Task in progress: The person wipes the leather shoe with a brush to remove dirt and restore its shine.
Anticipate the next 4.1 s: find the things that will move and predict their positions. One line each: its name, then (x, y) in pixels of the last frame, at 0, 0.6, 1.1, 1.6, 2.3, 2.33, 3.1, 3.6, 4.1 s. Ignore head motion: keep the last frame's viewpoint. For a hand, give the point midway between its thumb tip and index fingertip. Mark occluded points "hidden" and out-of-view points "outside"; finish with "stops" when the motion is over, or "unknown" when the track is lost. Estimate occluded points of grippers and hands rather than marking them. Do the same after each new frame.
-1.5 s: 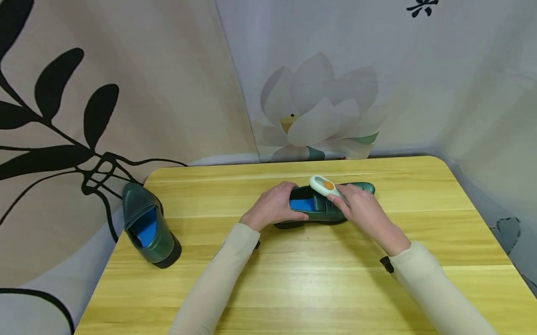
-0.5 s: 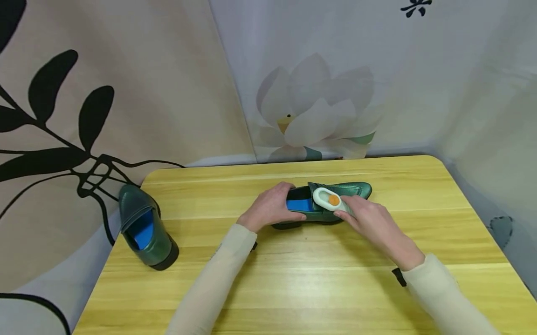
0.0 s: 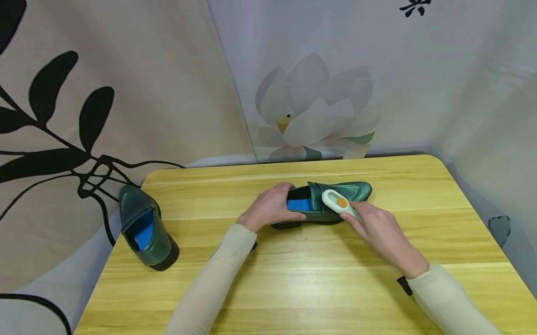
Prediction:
white and orange shoe brush: (341, 203) (335, 185) (341, 198) (331, 176) (347, 188) (350, 188) (364, 194) (357, 202) (362, 197)
right hand: (340, 210) (333, 193) (338, 204) (328, 182) (345, 195) (348, 194) (363, 201) (359, 210) (363, 203)

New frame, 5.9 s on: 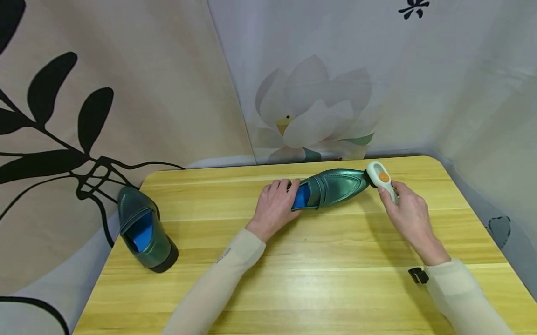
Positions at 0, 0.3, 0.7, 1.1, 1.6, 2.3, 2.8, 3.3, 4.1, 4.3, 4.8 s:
white and orange shoe brush: (383, 179) (374, 176) (342, 177) (381, 179) (362, 176) (358, 174) (391, 179) (396, 179) (338, 173) (366, 176) (386, 181)
left hand: (295, 195) (296, 198) (297, 200) (297, 200) (296, 201) (297, 202) (297, 201) (301, 204) (296, 201) (296, 201) (284, 194)
right hand: (381, 185) (370, 183) (342, 183) (376, 187) (359, 184) (357, 181) (389, 186) (394, 186) (343, 186) (363, 186) (385, 186)

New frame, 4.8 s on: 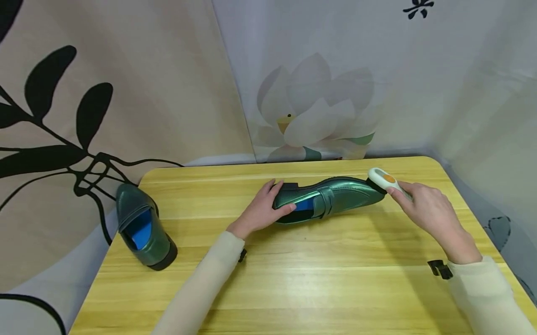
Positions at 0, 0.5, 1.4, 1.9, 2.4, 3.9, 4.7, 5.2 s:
green leather loafer: (326, 198) (328, 202) (330, 202) (326, 205) (327, 208) (333, 190) stops
white and orange shoe brush: (387, 181) (369, 184) (384, 187) (351, 186) (337, 188) (318, 196) (318, 200) (318, 201)
left hand: (285, 193) (287, 199) (291, 199) (291, 201) (294, 202) (298, 196) stops
right hand: (386, 186) (368, 191) (384, 193) (352, 191) (342, 192) (320, 202) stops

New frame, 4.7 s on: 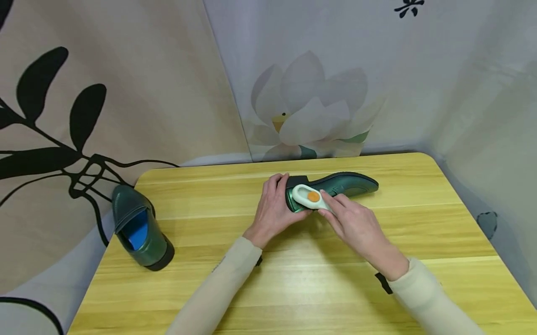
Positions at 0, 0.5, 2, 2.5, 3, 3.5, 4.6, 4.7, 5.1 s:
green leather loafer: (329, 185) (329, 185) (316, 202) (316, 199) (318, 198) (319, 199) (325, 190) stops
white and orange shoe brush: (313, 197) (313, 199) (310, 184) (317, 181) (320, 179) (323, 179) (361, 171) (371, 172) (358, 171)
right hand: (316, 202) (317, 201) (309, 190) (316, 186) (319, 182) (322, 184) (360, 176) (371, 177) (361, 176)

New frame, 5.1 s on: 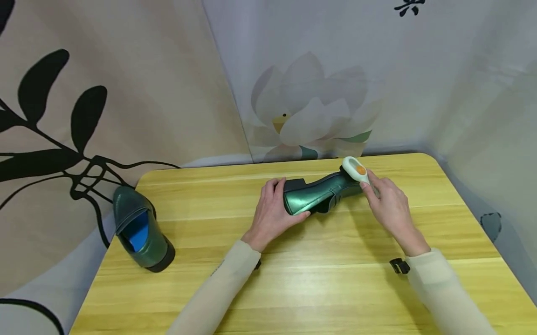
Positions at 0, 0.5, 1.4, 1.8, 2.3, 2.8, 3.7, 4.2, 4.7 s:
white and orange shoe brush: (359, 171) (391, 180) (365, 173) (326, 186) (365, 171) (390, 176) (367, 171) (321, 187) (329, 180)
right hand: (362, 177) (392, 186) (365, 180) (330, 191) (365, 178) (388, 187) (368, 178) (325, 191) (330, 186)

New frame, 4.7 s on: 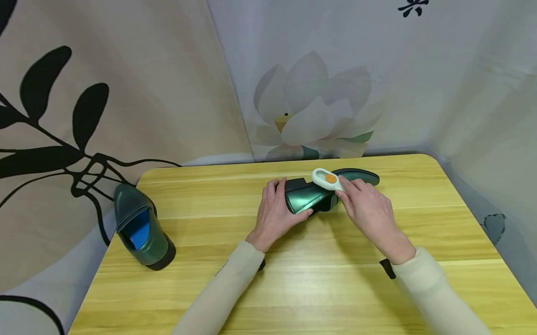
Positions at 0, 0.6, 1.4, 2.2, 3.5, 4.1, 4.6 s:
green leather loafer: (323, 195) (327, 190) (326, 186) (325, 186) (308, 183) (304, 184) (308, 182)
white and orange shoe brush: (331, 181) (356, 167) (390, 173) (392, 171) (377, 172) (375, 172) (372, 173)
left hand: (293, 193) (295, 192) (292, 193) (288, 193) (273, 189) (276, 186) (301, 181)
right hand: (332, 186) (360, 173) (392, 181) (394, 178) (382, 179) (379, 180) (376, 181)

